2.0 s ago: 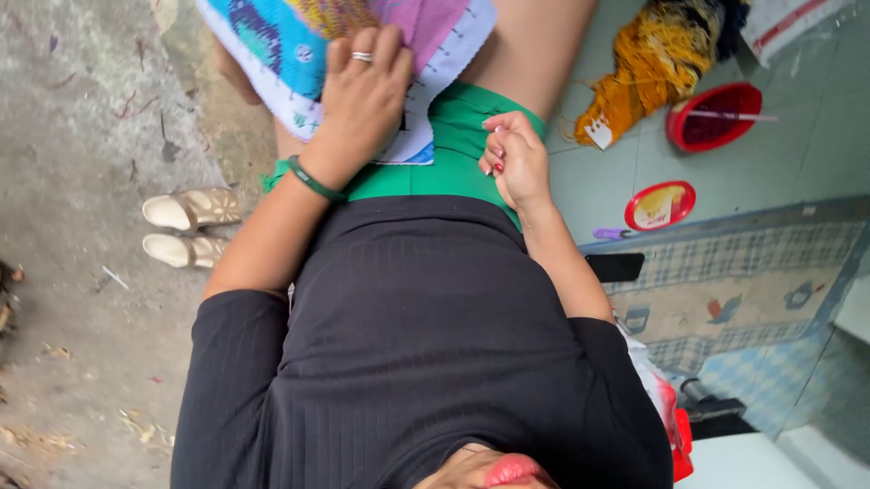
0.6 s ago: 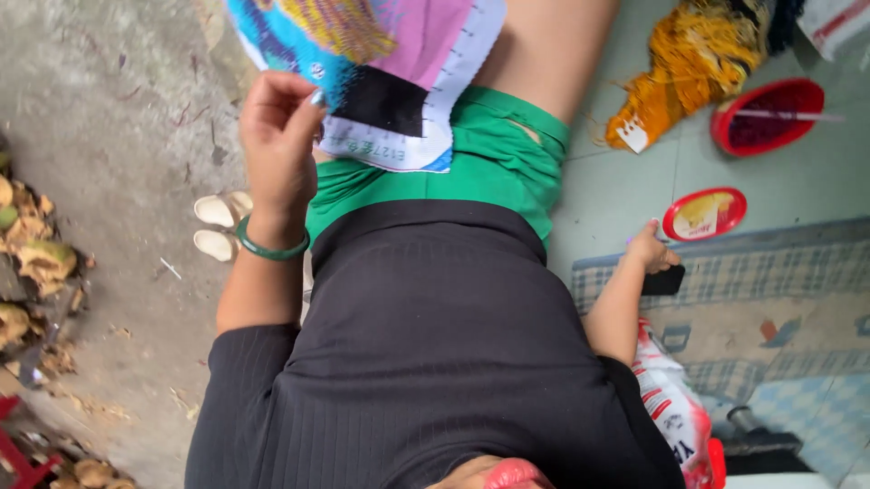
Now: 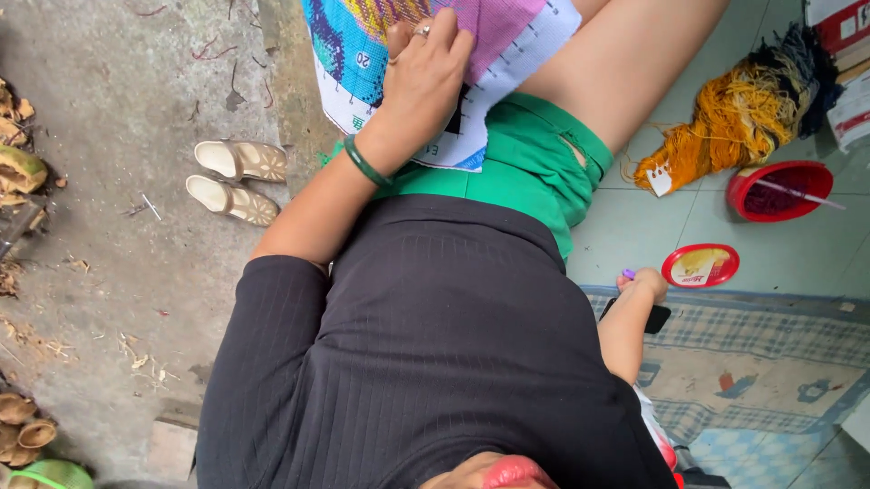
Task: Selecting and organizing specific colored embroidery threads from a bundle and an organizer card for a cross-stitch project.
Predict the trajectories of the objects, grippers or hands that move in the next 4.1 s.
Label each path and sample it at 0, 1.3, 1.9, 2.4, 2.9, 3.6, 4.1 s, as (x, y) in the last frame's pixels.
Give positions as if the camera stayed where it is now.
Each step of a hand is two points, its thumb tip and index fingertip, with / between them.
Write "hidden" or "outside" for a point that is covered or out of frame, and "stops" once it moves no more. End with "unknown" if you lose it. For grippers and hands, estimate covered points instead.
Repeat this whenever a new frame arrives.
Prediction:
purple thread snips: (628, 274) (485, 132) (486, 128) (504, 137) (572, 152) (600, 233) (631, 253)
left hand: (448, 47)/(451, 55) (454, 81)/(436, 58) (456, 81)/(439, 58) (435, 65)/(422, 40) unknown
right hand: (647, 275)/(641, 271) (481, 133)/(492, 122) (487, 127)/(493, 120) (496, 133)/(510, 118) (582, 153)/(574, 136) (613, 229)/(617, 222) (629, 191)/(654, 184)

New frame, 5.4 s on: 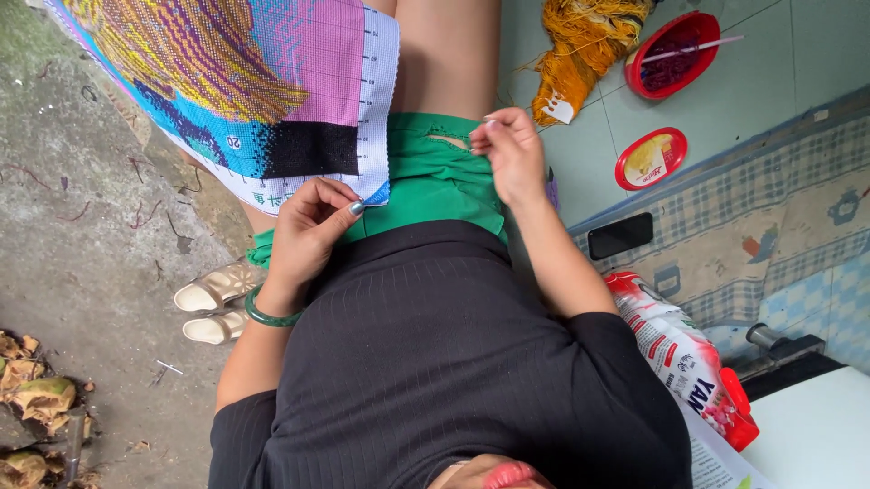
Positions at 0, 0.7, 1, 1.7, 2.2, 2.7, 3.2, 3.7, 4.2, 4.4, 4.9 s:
embroidery thread bundle on white organizer card: (585, 48) (591, 33) (586, 10) (540, 38) (545, 46) (538, 41) (566, 45) (505, 57) (529, 54) (524, 56) (547, 68)
left hand: (364, 207)/(352, 207) (365, 205)/(361, 205) (367, 205)/(367, 207) (367, 206)/(366, 207) (369, 201)/(367, 198) (367, 201)/(366, 206) (368, 202)/(367, 205) (368, 201)/(367, 199) stops
right hand: (490, 122)/(492, 119) (550, 77)/(571, 78) (587, 80)/(602, 73) (526, 81)/(560, 72) (546, 116)/(570, 81) (553, 58)/(583, 25) (620, 58)/(626, 52) (482, 165)/(505, 136) (508, 99)/(504, 90) (503, 99)/(495, 85) (556, 76)/(585, 84)

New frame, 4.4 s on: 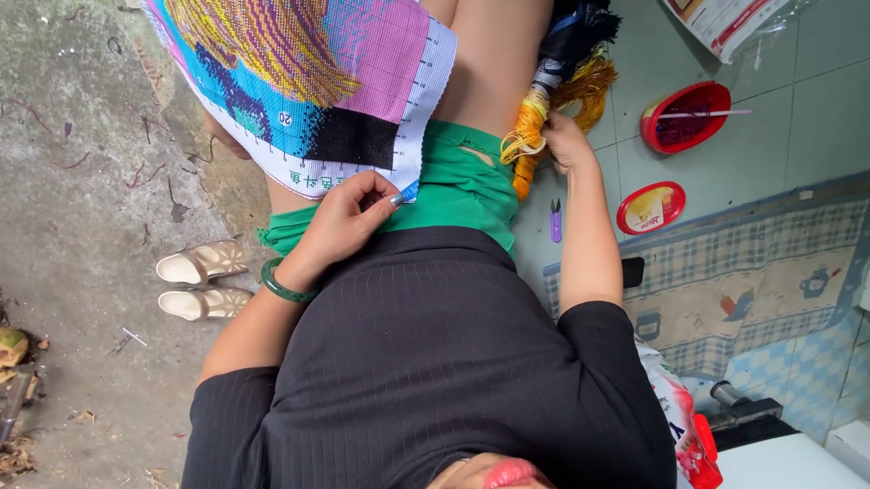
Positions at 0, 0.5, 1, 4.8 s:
embroidery thread bundle on white organizer card: (557, 92) (583, 108) (493, 98) (769, 72)
left hand: (397, 200)/(394, 197) (395, 195)/(393, 194) (456, 182)/(462, 175) (511, 50)/(506, 6)
right hand: (529, 128)/(524, 114) (589, 116)/(615, 129) (491, 150)/(490, 141) unknown

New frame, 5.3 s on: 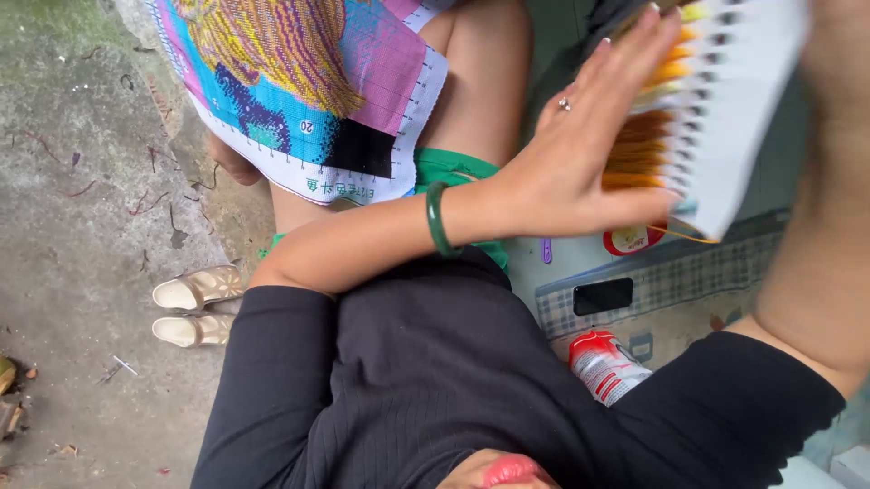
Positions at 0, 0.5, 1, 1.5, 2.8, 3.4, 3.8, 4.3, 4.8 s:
embroidery thread bundle on white organizer card: (700, 109) (482, 120) (473, 126) (505, 111) (561, 125) (532, 127) (524, 124) (534, 124) (527, 145)
left hand: (673, 193)/(664, 32) (460, 122)/(489, 66) (416, 107)/(472, 94) (498, 144)/(464, 57) (331, 198)/(351, 178) (373, 189)/(389, 151) (368, 231)/(380, 211) (362, 235)/(378, 215) (419, 147)/(424, 147)
right hand: (689, 11)/(684, 21) (659, 3)/(645, 2) (563, 98)/(551, 97) (540, 80)/(534, 77) (604, 129)/(605, 137) (570, 131)/(572, 139) (559, 131)/(561, 138) (567, 128)/(570, 134) (571, 152)/(561, 141)

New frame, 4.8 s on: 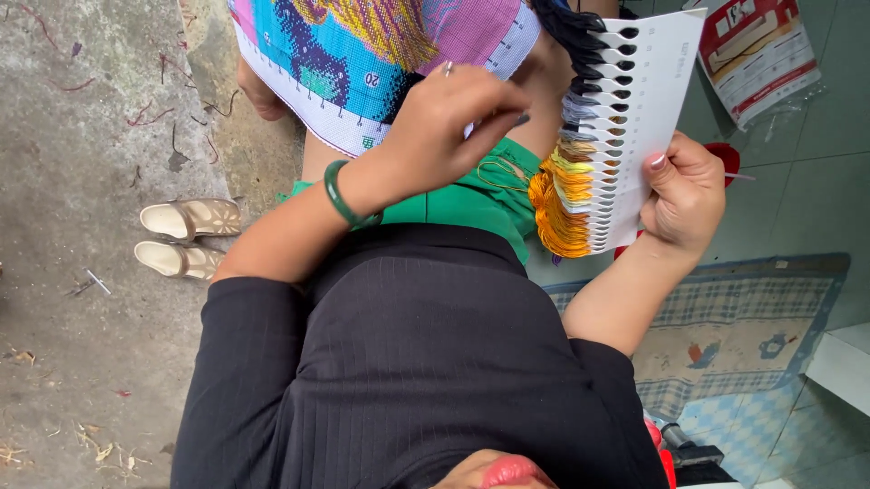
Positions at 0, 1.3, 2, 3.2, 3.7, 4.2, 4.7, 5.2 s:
embroidery thread bundle on white organizer card: (605, 136) (595, 140) (599, 135) (673, 151) (736, 129) (606, 129) stops
single black thread strand: hidden hidden hidden hidden hidden outside (505, 133) (498, 221)
left hand: (516, 113)/(521, 114) (572, 70)/(569, 63) (553, 47)/(551, 47) unknown
right hand: (654, 154)/(641, 140) (640, 145)/(627, 146) (641, 140)/(634, 154) (739, 148)/(737, 174) (846, 131)/(829, 139) (645, 84)/(651, 56) (629, 156)/(625, 171) (819, 261)/(784, 269)

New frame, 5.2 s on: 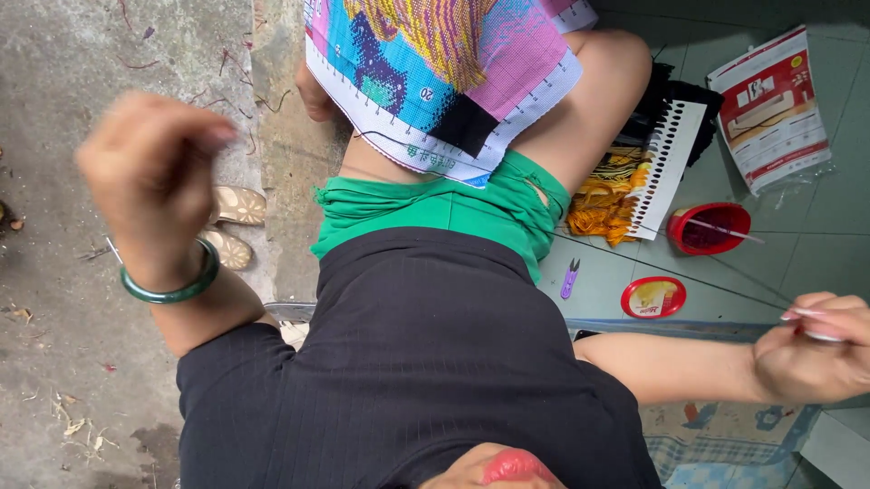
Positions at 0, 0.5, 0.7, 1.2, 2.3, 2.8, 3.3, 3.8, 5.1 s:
single black thread strand: (544, 228) (521, 155) (512, 145) (474, 99) (469, 134) (475, 102) (447, 95) (445, 100) (449, 121)
left hand: (215, 109)/(227, 135) (83, 57)/(97, 80) (337, 79)/(335, 43) (442, 29)/(495, 26) (460, 128)/(479, 109) (445, 106)/(446, 111) (429, 95)/(432, 98) (433, 104)/(438, 103) (443, 116)/(440, 128)
right hand: (847, 316)/(810, 321) (851, 220)/(851, 226) (751, 181)/(857, 169) (477, 136)/(483, 143) (466, 138)/(464, 146) (511, 86)/(508, 100) (467, 99)/(460, 99) (459, 103)/(450, 103) (455, 120)/(458, 116)

